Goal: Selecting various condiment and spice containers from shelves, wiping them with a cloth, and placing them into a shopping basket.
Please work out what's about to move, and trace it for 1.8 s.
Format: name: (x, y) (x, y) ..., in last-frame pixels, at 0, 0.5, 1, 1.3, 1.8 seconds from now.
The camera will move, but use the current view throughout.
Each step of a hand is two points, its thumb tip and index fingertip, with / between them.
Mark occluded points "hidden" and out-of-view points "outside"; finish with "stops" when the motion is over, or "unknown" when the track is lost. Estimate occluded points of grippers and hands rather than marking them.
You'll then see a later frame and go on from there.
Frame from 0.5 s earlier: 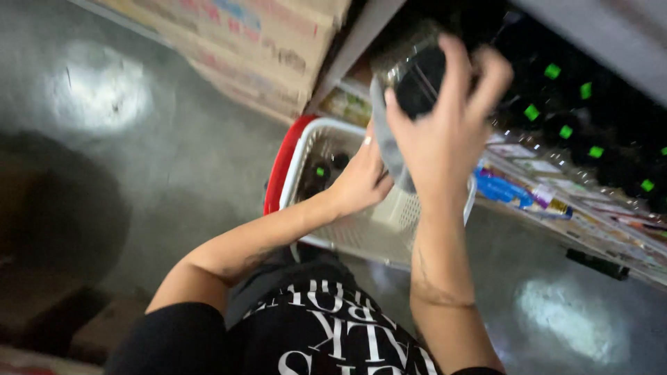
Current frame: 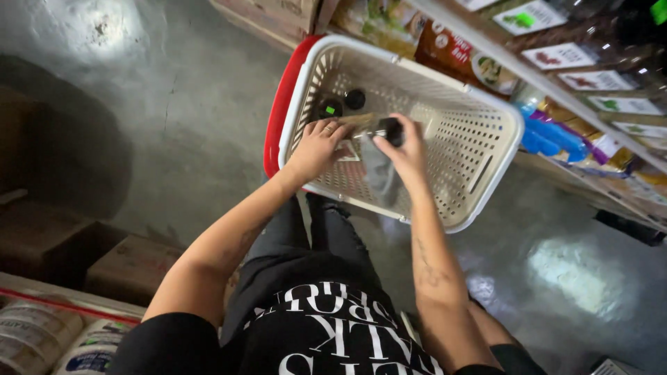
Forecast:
clear spice jar with black lid: (361, 132) (343, 151) (328, 139) stops
grey cloth: (380, 172) (362, 182) (390, 48) hidden hidden
left hand: (346, 153)/(349, 124) (327, 168)/(336, 145) (360, 75)/(354, 37) (375, 25)/outside (395, 7)/outside
right hand: (375, 138)/(393, 116) (368, 151)/(370, 153) (388, 53)/(423, 33) outside outside

